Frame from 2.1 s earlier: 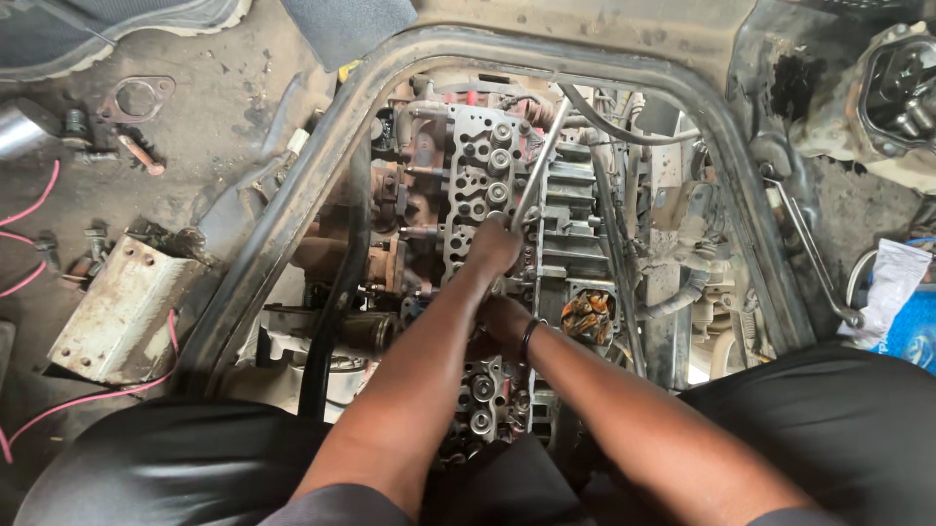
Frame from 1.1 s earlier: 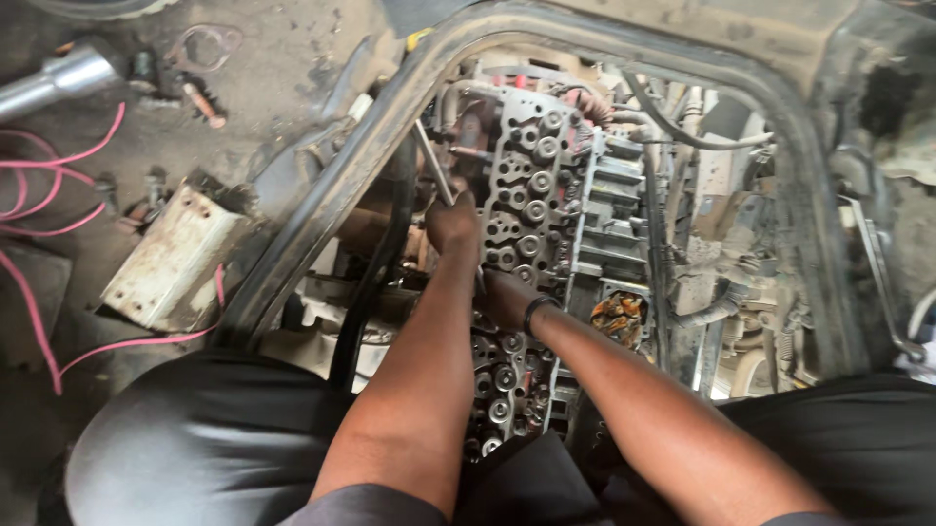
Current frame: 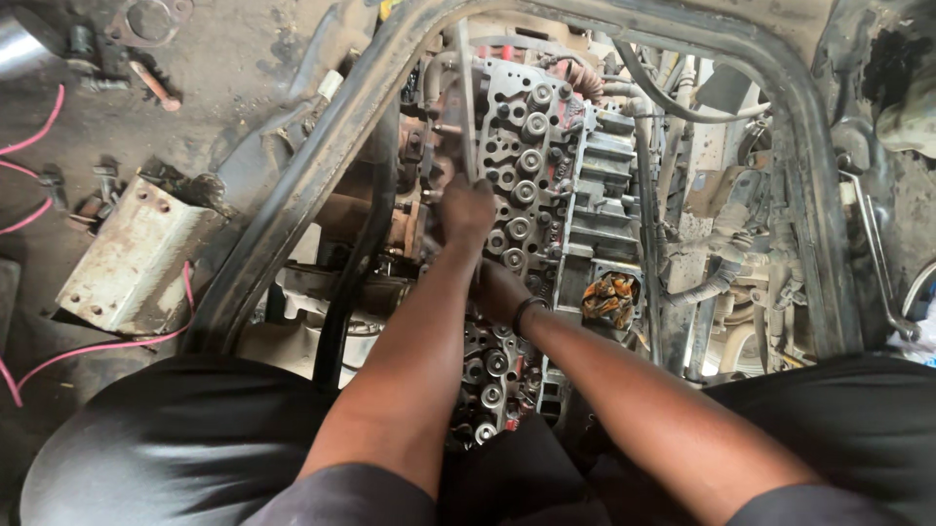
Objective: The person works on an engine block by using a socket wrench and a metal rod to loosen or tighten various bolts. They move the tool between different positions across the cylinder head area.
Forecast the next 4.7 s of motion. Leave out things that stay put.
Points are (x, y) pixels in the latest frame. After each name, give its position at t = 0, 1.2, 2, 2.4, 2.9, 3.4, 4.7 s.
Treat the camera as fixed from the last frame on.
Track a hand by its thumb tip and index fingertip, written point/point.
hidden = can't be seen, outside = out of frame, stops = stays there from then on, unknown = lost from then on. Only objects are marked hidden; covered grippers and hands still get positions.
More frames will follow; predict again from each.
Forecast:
long steel socket wrench bar: (471, 158) (548, 183) (560, 190) (503, 155) (459, 165) (439, 189) (435, 195)
left hand: (484, 181)/(476, 186) (533, 220)/(531, 197) (561, 209)/(553, 212) (512, 172)/(503, 180) (474, 168)/(462, 180) (449, 167)/(443, 183) (448, 183)/(440, 192)
right hand: (469, 284)/(464, 270) (486, 306)/(496, 302) (498, 277)/(484, 305) (480, 287)/(479, 300) (482, 287)/(484, 290) (471, 293)/(477, 294) (465, 300)/(476, 293)

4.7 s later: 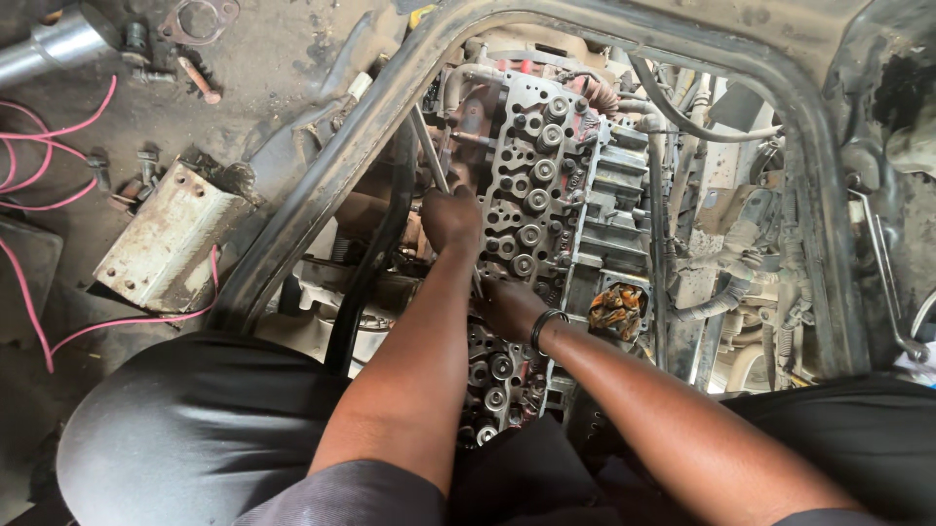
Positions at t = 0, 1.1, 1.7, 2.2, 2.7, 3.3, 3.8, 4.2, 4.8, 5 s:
long steel socket wrench bar: (446, 197) (476, 164) (474, 164) (473, 165) (473, 165) (474, 164) (477, 161) (479, 158) (471, 162) (470, 163)
left hand: (460, 185)/(451, 195) (486, 187)/(471, 184) stops

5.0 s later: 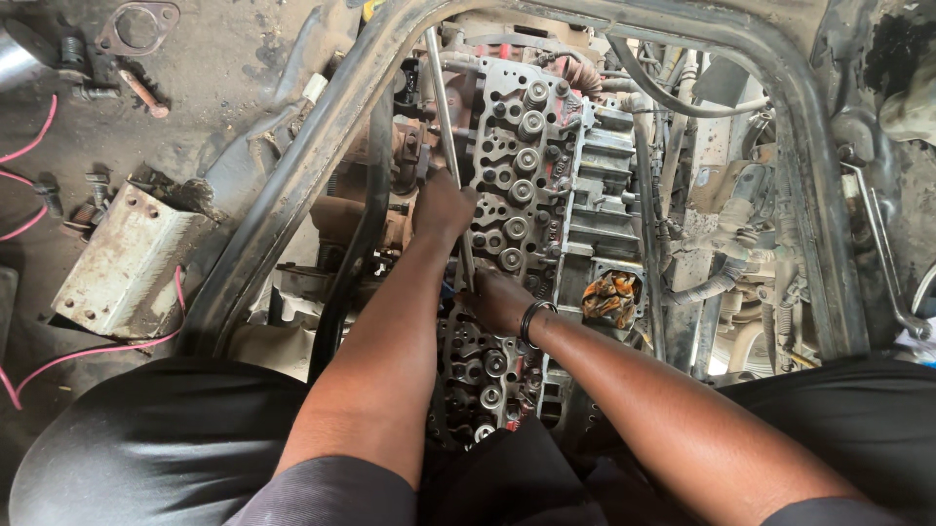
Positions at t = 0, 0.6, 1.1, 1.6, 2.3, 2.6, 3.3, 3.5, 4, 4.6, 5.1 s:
long steel socket wrench bar: (452, 161) (454, 159) (454, 159) (454, 159) (455, 160) (456, 160) (462, 157) (466, 155) (493, 150) (494, 150) (503, 154)
left hand: (470, 191)/(450, 182) (470, 190)/(455, 184) (470, 191)/(453, 184) (470, 191)/(451, 186) (470, 191)/(455, 186) (470, 191)/(458, 183) (475, 192)/(458, 187) (480, 191)/(463, 186) (501, 195)/(485, 185) stops
right hand: (457, 295)/(482, 302) (457, 296)/(482, 305) (457, 296)/(482, 304) (457, 295)/(482, 301) (457, 295)/(481, 299) (458, 296)/(482, 302) (459, 297)/(485, 309) (460, 297)/(482, 307) (461, 294)/(482, 315) stops

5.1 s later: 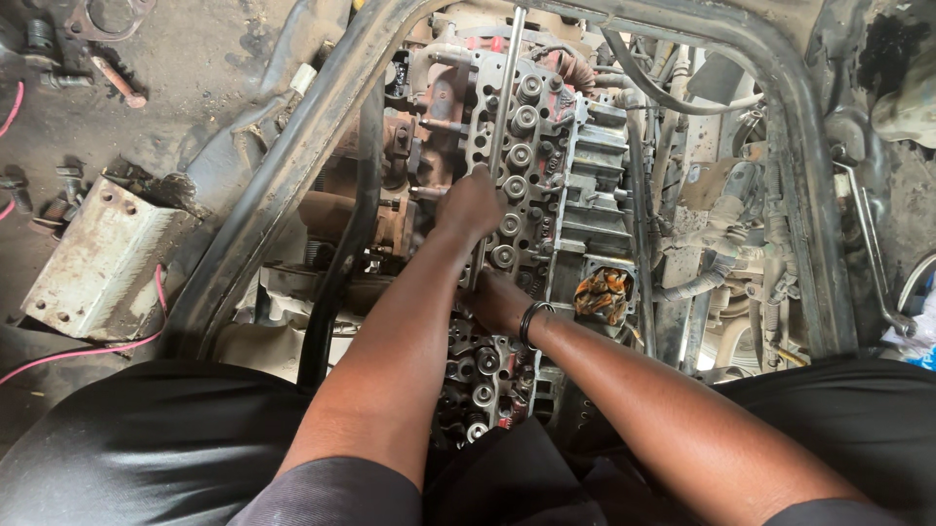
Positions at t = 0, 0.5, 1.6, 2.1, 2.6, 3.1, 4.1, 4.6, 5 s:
long steel socket wrench bar: (496, 150) (525, 157) (502, 149) (499, 120) (456, 120) (430, 141) (502, 123) (532, 135) (542, 147)
left hand: (497, 194)/(483, 183) (511, 202)/(502, 190) (510, 177)/(501, 185) (508, 135)/(509, 126) (470, 107)/(460, 90) (444, 90)/(439, 114) (511, 162)/(481, 124) (526, 184)/(516, 132) (522, 186)/(529, 143)
right hand: (458, 291)/(479, 319) (459, 290)/(460, 305) (462, 277)/(458, 278) (486, 233)/(485, 242) (474, 205)/(483, 213) (457, 218)/(461, 221) (477, 210)/(471, 213) (481, 216)/(474, 224) (487, 216)/(481, 219)

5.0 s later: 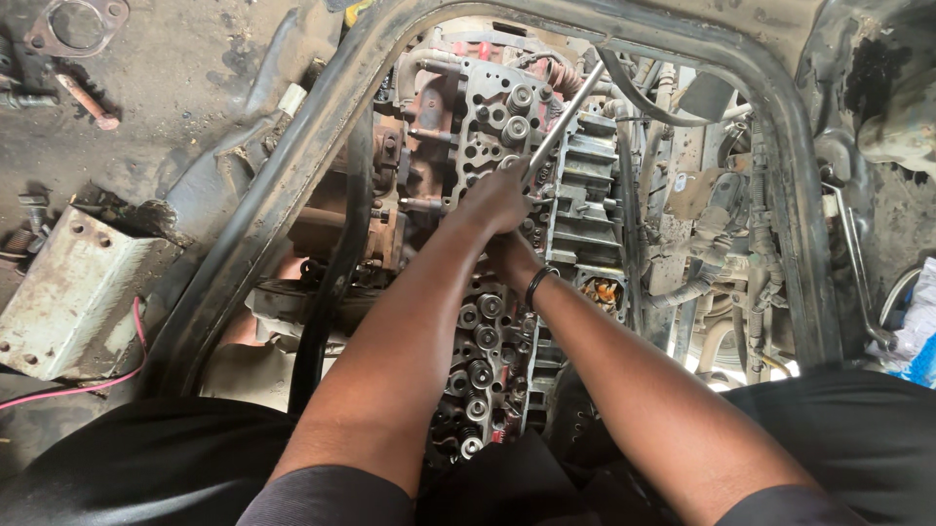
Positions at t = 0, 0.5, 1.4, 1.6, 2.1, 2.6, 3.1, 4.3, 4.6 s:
long steel socket wrench bar: (537, 161) (539, 162) (491, 127) (468, 128) (440, 145) (440, 148) (435, 153) (476, 130) (513, 132)
left hand: (517, 201)/(523, 156) (514, 201)/(528, 166) (501, 177)/(503, 173) (490, 169)/(489, 164) (463, 158)/(465, 154) (460, 168)/(458, 172) (457, 179)/(429, 166) (481, 162)/(471, 155) (528, 147)/(514, 141)
right hand: (480, 229)/(474, 232) (476, 231)/(470, 228) (474, 225)/(467, 224) (473, 226)/(467, 232) (470, 237)/(466, 238) (457, 236)/(460, 240) (444, 220)/(447, 224) (464, 239)/(460, 237) (468, 238)/(462, 235)

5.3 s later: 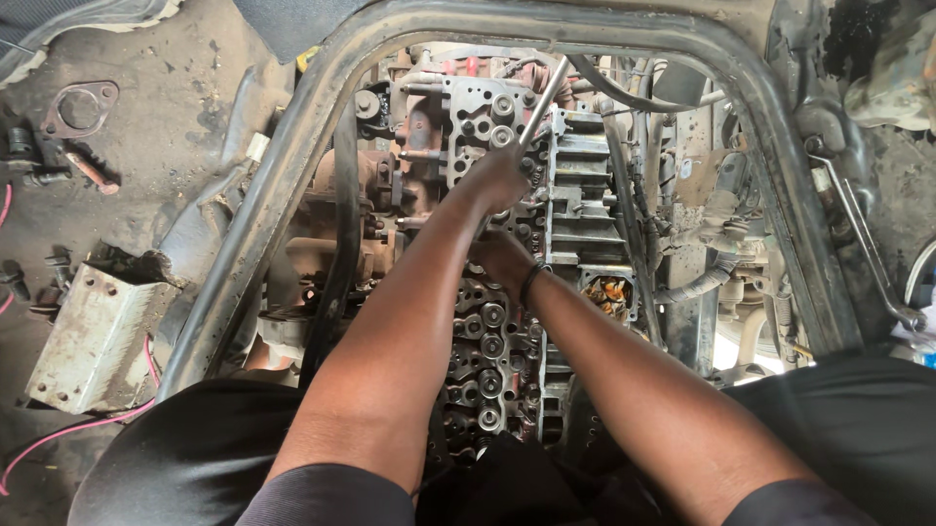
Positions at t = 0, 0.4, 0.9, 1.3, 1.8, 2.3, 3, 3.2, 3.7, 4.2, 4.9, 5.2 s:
long steel socket wrench bar: (519, 150) (537, 149) (519, 150) (498, 134) (437, 142) (404, 170) (411, 163) stops
left hand: (514, 183)/(518, 143) (522, 187)/(529, 166) (521, 165)/(526, 156) (505, 135)/(501, 150) (446, 143)/(445, 147) (409, 156)/(405, 161) (435, 161)/(412, 161) (436, 161)/(414, 158) (449, 155)/(417, 152) (449, 157)/(417, 152) stops
right hand: (461, 250)/(460, 250) (455, 245)/(451, 244) (461, 237)/(453, 235) (457, 253)/(448, 240) (450, 238)/(447, 239) (436, 246)/(441, 242) (449, 249)/(468, 218) (440, 256)/(469, 233) (437, 254)/(467, 228) (438, 253)/(464, 233) (439, 255)/(462, 240) (439, 254)/(463, 241)

